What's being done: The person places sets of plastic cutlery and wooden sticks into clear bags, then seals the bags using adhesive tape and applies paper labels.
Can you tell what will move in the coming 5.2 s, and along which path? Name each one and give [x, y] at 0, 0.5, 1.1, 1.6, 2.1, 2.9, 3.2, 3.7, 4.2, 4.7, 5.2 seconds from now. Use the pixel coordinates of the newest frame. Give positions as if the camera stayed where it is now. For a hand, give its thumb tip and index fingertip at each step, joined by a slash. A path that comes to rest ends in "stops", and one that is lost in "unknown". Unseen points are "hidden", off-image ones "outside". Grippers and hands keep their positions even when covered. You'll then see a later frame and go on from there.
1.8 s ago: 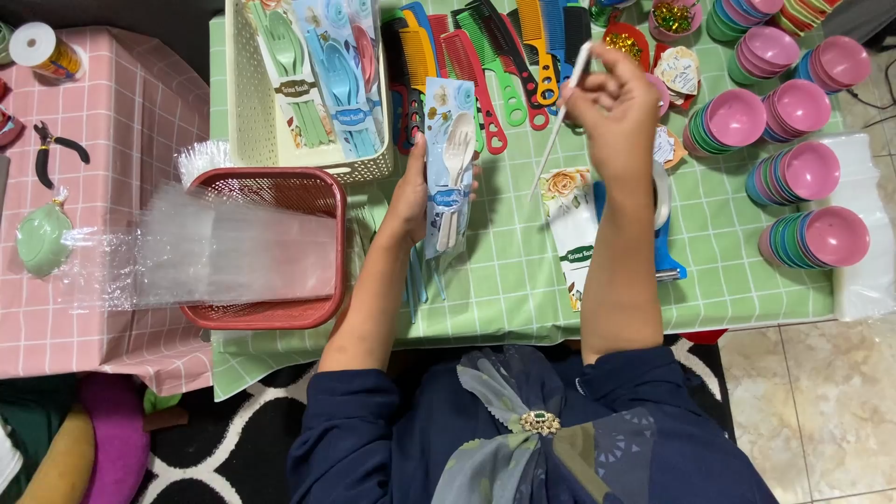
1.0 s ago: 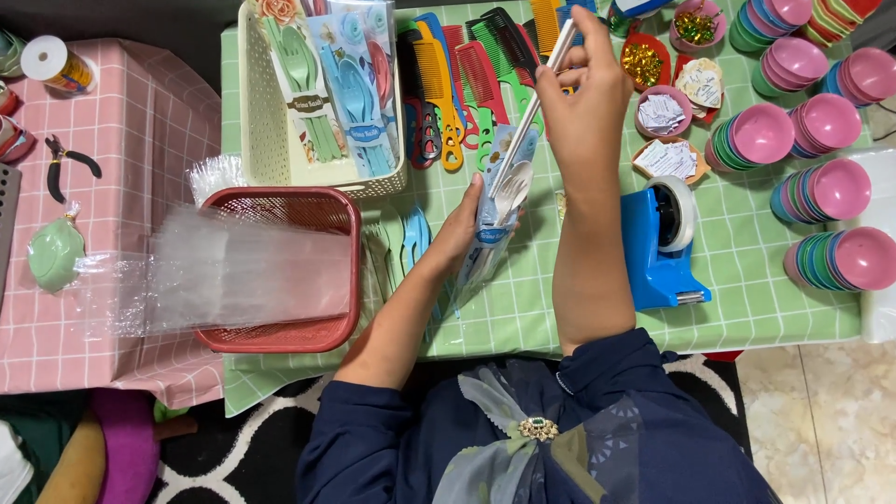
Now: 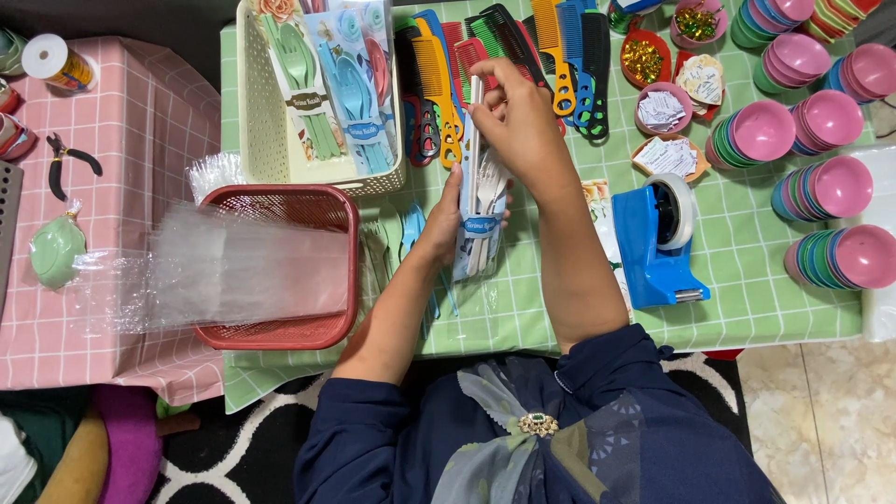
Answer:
blue floral cutlery packet: [482, 207] [481, 206] [476, 201] [476, 200] [473, 202] [480, 208] [489, 211] [519, 175] [506, 186] [504, 171] [507, 189]
white chopsticks: [473, 157] [477, 164] [468, 187] [466, 194] [465, 199] [470, 205] [477, 208] [506, 167] [495, 182] [490, 170] [492, 186]
left hand: [458, 165]/[505, 176] [459, 166]/[506, 180] [453, 163]/[503, 178] [450, 161]/[501, 179] [445, 161]/[504, 177] [474, 180]/[477, 171] [477, 185]/[484, 171] [502, 207]/[509, 191] [500, 204]/[505, 185] [493, 198]/[503, 175] [497, 189]/[496, 168]
right hand: [474, 106]/[470, 75] [479, 107]/[481, 80] [468, 118]/[466, 110] [461, 129]/[462, 128] [481, 111]/[475, 119] [482, 141]/[488, 140] [485, 144]/[489, 145] [548, 94]/[551, 96] [532, 128]/[534, 128] [538, 136]/[585, 70] [516, 164]/[516, 145]

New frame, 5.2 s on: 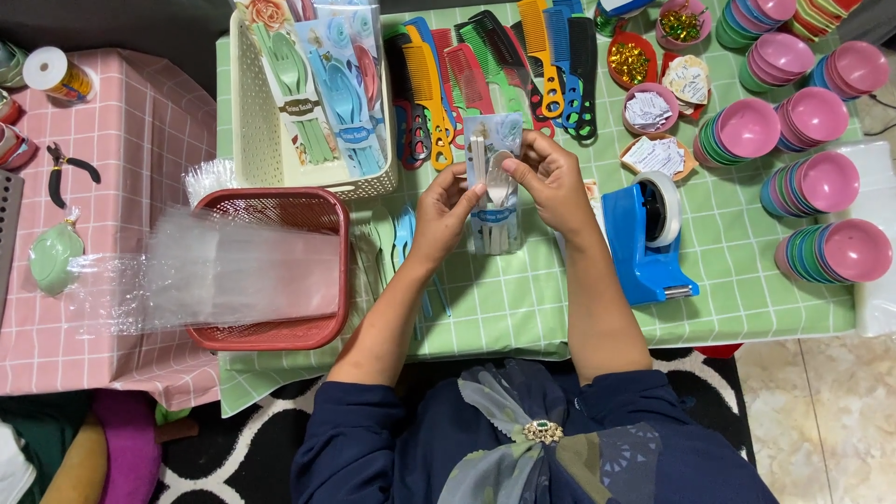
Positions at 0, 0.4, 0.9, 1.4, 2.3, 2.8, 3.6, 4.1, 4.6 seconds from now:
blue floral cutlery packet: [493, 185] [501, 190] [504, 187] [510, 188] [507, 187] [514, 195] [524, 215] [514, 236] [488, 172]
white chopsticks: [479, 182] [488, 189] [491, 187] [499, 189] hidden hidden hidden hidden hidden
left hand: [484, 186]/[483, 166] [480, 179]/[486, 162] [489, 177]/[484, 155] [485, 160]/[486, 145] [475, 154]/[464, 147] [478, 174]/[495, 158] [498, 201]/[507, 201] [475, 250]/[513, 241] [485, 258]/[473, 194]
right hand: [500, 159]/[500, 140] [517, 161]/[512, 144] [520, 162]/[516, 148] [538, 145]/[536, 148] [551, 143]/[542, 152] [547, 170]/[544, 155] [552, 200]/[549, 203] [543, 281]/[539, 277] [603, 270]/[607, 249]

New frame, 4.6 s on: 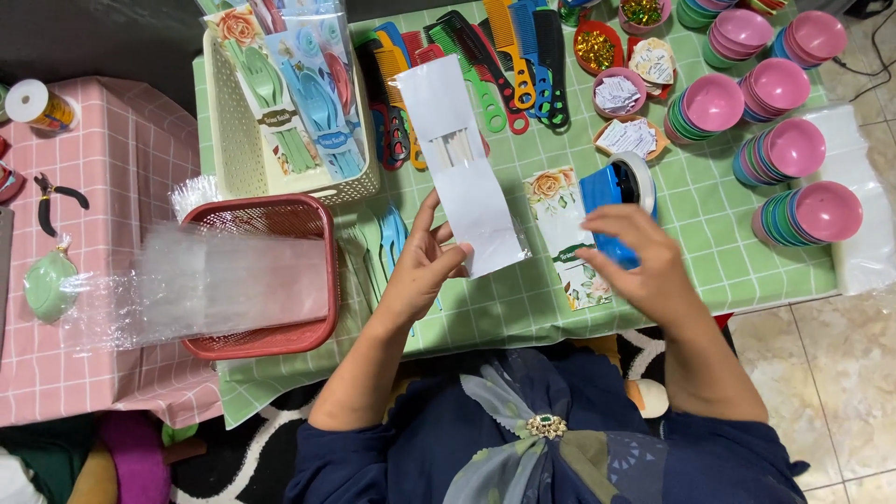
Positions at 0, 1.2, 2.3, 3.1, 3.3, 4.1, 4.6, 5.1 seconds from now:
blue floral cutlery packet: [461, 165] [426, 169] [416, 111] [423, 111] [436, 110] [496, 192] [498, 217] [503, 224]
white chopsticks: hidden hidden hidden hidden hidden [476, 193] [485, 220] [497, 235]
left hand: [465, 248]/[449, 188] [442, 242]/[410, 190] [448, 215]/[409, 149] [457, 215]/[415, 144] [464, 221]/[427, 150] [481, 239]/[450, 187] [479, 230]/[466, 183] [482, 187]/[496, 185]
right hand: [578, 250]/[580, 229] [677, 287]/[674, 282] [492, 216]/[495, 213] [474, 194]/[512, 166] [476, 189]/[522, 148] [539, 154]/[540, 150] [529, 144]/[530, 150] [564, 181]/[549, 179]

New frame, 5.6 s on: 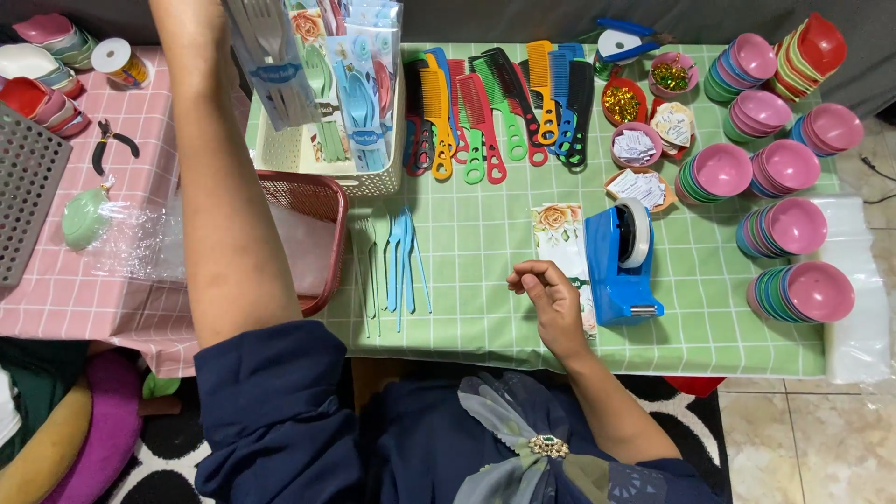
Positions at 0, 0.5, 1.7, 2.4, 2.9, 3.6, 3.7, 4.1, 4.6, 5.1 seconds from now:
blue floral cutlery packet: [273, 56] [308, 109] hidden [313, 101] stops
white chopsticks: [363, 155] [292, 107] hidden [301, 101] stops
white floral card with green label: [563, 255] [563, 255] [563, 255] [517, 226] [469, 218] [461, 237] [463, 231] [474, 235] [480, 223] [471, 219]
left hand: outside [275, 92]/[271, 78] unknown
right hand: [526, 276]/[515, 269] [518, 282]/[510, 274] [548, 289]/[560, 275] [552, 261]/[554, 271] [497, 222]/[499, 222] [502, 219]/[493, 224] [510, 219]/[505, 226] [513, 225]/[511, 232] [525, 213]/[521, 217] [504, 236]/[504, 240]

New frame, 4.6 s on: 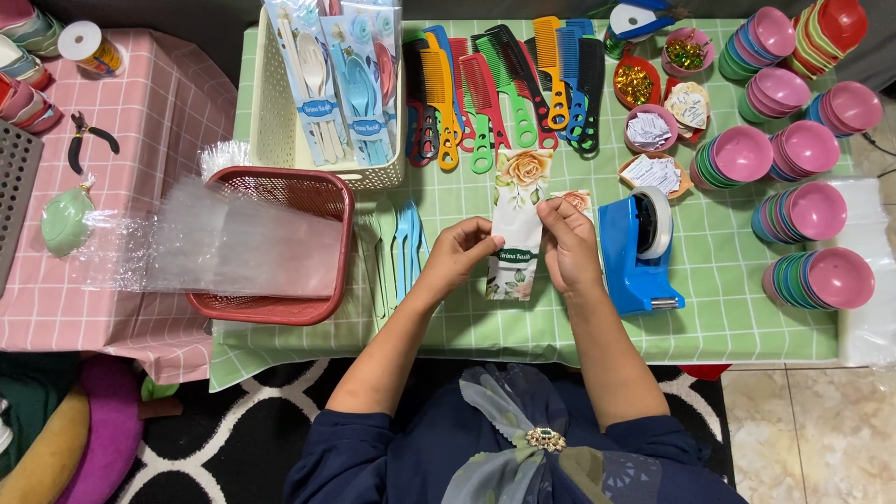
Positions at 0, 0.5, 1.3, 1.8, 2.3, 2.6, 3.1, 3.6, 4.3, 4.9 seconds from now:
white floral card with green label: [517, 227] [509, 224] [515, 223] [515, 221] [512, 225] [514, 224] [526, 217] [657, 118] [640, 55] [553, 69]
clear plastic bag: hidden hidden hidden hidden [210, 247] [217, 249] [218, 262] [435, 249] [503, 257] [510, 256]
left hand: [506, 240]/[505, 235] [498, 237]/[496, 236] [606, 496]/[678, 487] [583, 383]/[600, 361] [136, 277]/[101, 310] [144, 281]/[119, 293] [183, 279]/[171, 275] [417, 224]/[426, 216] [478, 237]/[486, 233] [498, 232]/[504, 228]
right hand: [545, 206]/[539, 209] [525, 231]/[525, 236] [532, 233]/[535, 233] [533, 236]/[535, 235] [529, 234]/[531, 236] [530, 234]/[531, 236] [542, 228]/[543, 231] [661, 176]/[661, 179] [692, 66]/[694, 84] [595, 82]/[602, 92]

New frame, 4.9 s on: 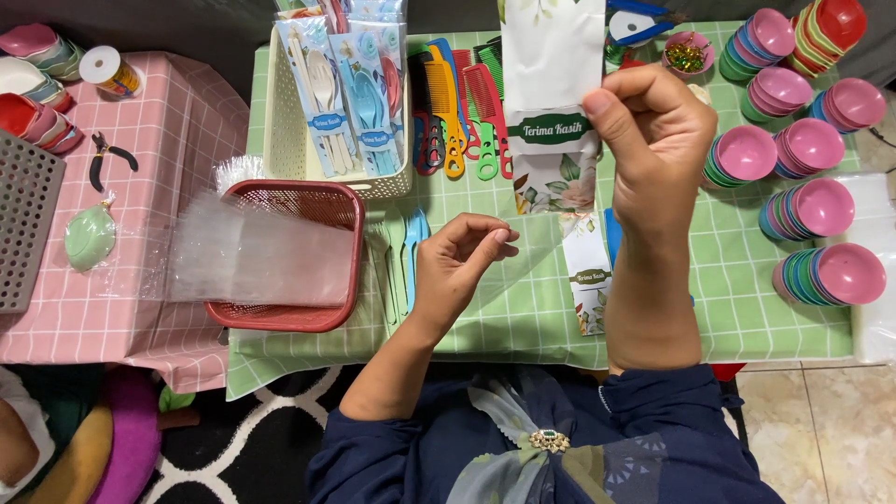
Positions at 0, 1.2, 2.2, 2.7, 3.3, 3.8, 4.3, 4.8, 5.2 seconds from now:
white floral card with green label: [552, 77] [522, 105] [510, 161] [499, 217] [366, 185] [346, 187] [417, 173] [452, 167] [462, 178]
clear plastic bag: [515, 259] [502, 265] [487, 263] [493, 244] [373, 214] [354, 213] [419, 189] [454, 179] [464, 188]
blue plastic spoon: [417, 235] [417, 235] [417, 235] [417, 235] [417, 235] [426, 251] [501, 216] [510, 228] [551, 167]
blue plastic fork and chopsticks: [410, 259] [410, 259] [410, 259] [410, 259] [410, 259] [419, 266] [492, 218] [510, 249] [510, 249]
left hand: [503, 236]/[508, 232] [499, 224]/[501, 221] [443, 195]/[518, 220] [462, 192]/[526, 217] [316, 199]/[411, 187] [300, 204]/[384, 174] [383, 171]/[452, 173] [427, 154]/[477, 155] [440, 162]/[485, 168]
right hand: [592, 89]/[599, 98] [550, 119]/[554, 122] [524, 193]/[532, 191] [525, 159]/[529, 128] [460, 227]/[454, 221] [408, 282]/[412, 265] [487, 259]/[490, 248] [506, 196]/[515, 198] [559, 149]/[561, 149]

